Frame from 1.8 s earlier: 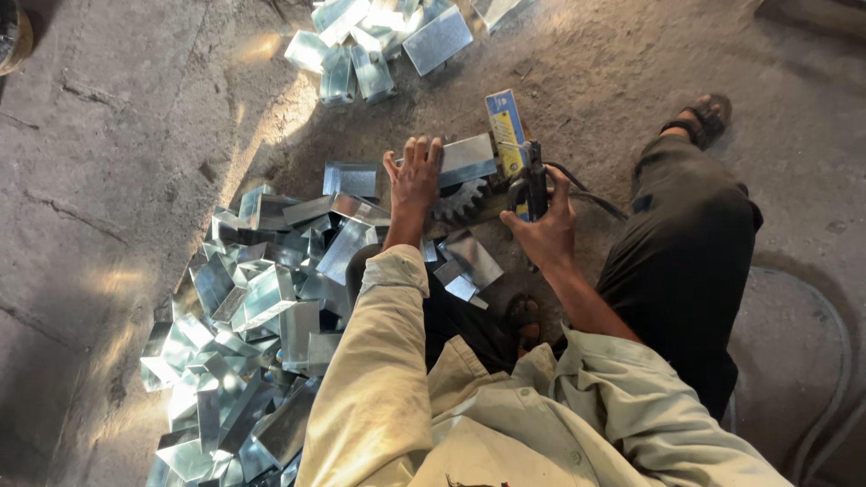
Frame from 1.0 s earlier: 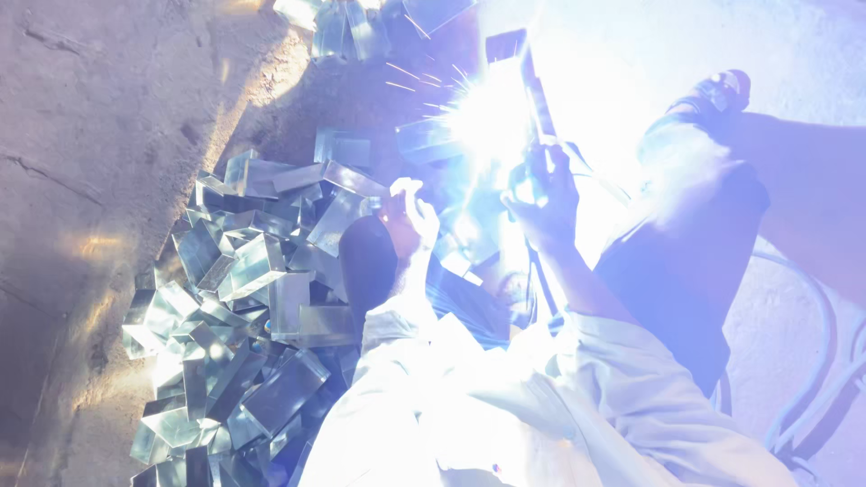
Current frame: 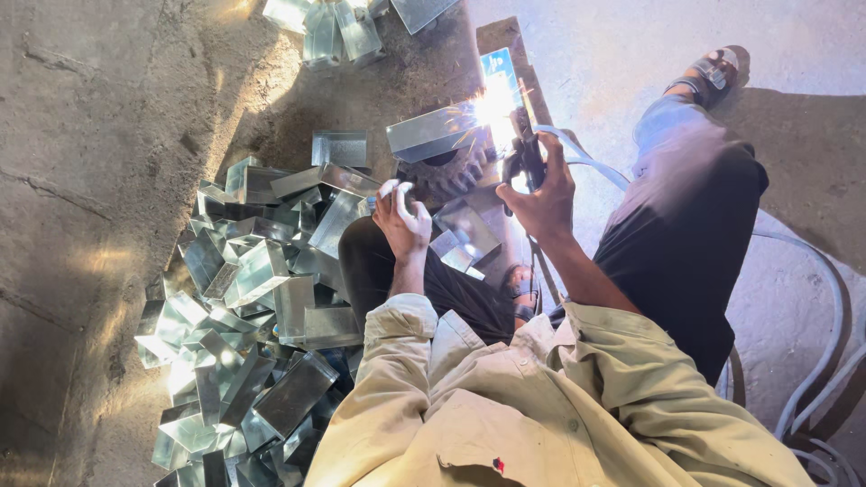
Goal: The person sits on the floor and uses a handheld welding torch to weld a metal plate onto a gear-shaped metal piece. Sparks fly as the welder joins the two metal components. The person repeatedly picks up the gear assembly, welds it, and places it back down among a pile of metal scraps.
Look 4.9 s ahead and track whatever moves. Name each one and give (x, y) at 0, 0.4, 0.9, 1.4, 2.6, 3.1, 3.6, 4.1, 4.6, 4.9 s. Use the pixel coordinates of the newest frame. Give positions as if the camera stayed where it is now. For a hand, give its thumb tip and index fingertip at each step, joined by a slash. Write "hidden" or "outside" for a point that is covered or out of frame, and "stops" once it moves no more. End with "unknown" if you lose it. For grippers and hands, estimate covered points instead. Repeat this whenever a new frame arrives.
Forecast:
black welding electrode holder: (526, 154) (528, 154) (545, 140) (543, 141) (533, 150) (528, 154) (525, 156) (526, 156) (537, 150) (540, 145)
rectangular sheet metal box: (436, 134) (436, 134) (445, 126) (457, 131) (454, 124) (447, 130) stops
left hand: (413, 202)/(409, 184) (412, 200)/(411, 185) (442, 144)/(420, 101) (441, 113)/(410, 95) (442, 120)/(443, 101) (506, 283)/(509, 270) (500, 271)/(500, 254) (502, 270)/(502, 256) (499, 261)/(502, 246) (462, 167)/(450, 137)
right hand: (502, 184)/(536, 135) (503, 182)/(536, 135) (513, 171)/(560, 122) (511, 171)/(559, 120) (500, 179)/(545, 129) (496, 183)/(541, 133) (495, 186)/(539, 138) (497, 186)/(540, 140) (504, 176)/(549, 144) (506, 171)/(557, 126)

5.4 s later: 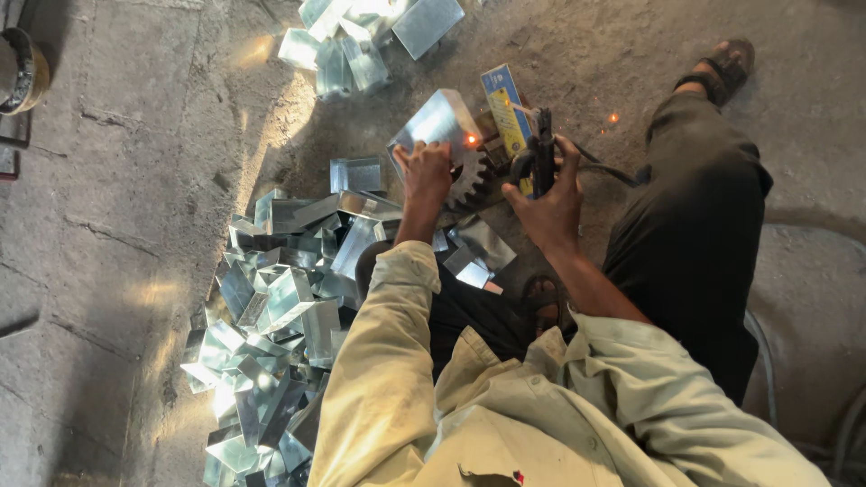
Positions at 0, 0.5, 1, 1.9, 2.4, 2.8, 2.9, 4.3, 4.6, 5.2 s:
black welding electrode holder: (540, 157) (537, 163) (521, 171) (523, 169) (520, 172) (520, 172) (520, 173) (529, 164) stops
rectangular sheet metal box: (436, 133) (446, 160) (435, 158) (436, 155) (438, 157) (438, 160) (437, 161) (446, 154) (451, 151) (448, 164)
left hand: (446, 167)/(447, 159) (420, 136)/(430, 133) (436, 178)/(436, 163) (441, 190)/(434, 163) (446, 189)/(438, 161) (454, 200)/(442, 176) (456, 201)/(443, 182) (438, 167)/(441, 138) (443, 158)/(465, 139) (450, 175)/(446, 141)
right hand: (506, 189)/(553, 141) (504, 190)/(550, 141) (497, 202)/(533, 148) (497, 199)/(534, 146) (496, 203)/(530, 148) (498, 202)/(529, 151) (498, 201)/(529, 151) (499, 193)/(541, 143) (501, 193)/(541, 144) (498, 198)/(538, 151)

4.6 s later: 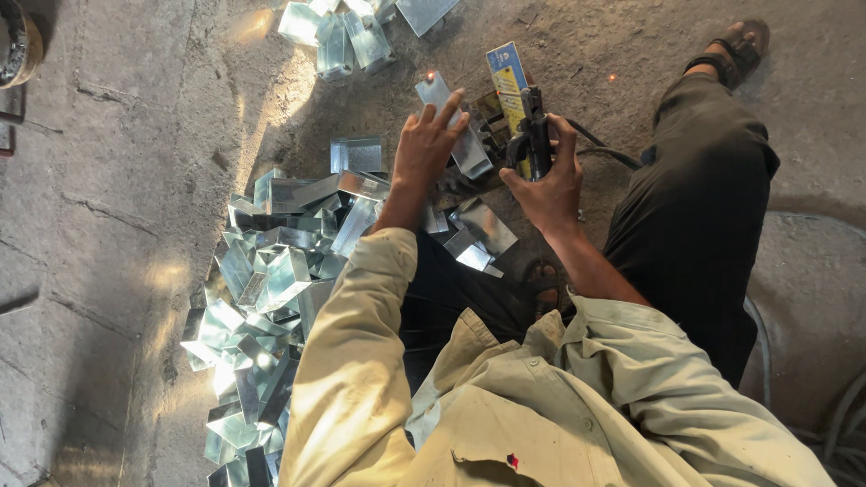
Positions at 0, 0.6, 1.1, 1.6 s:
black welding electrode holder: (533, 138) (532, 144) (527, 156) (523, 162)
left hand: (444, 133)/(468, 113) (452, 150)/(448, 115) (462, 183)/(455, 159) (507, 257)/(505, 234)
right hand: (503, 169)/(547, 118) (501, 174)/(543, 124) (501, 186)/(543, 139) (498, 193)/(537, 144)

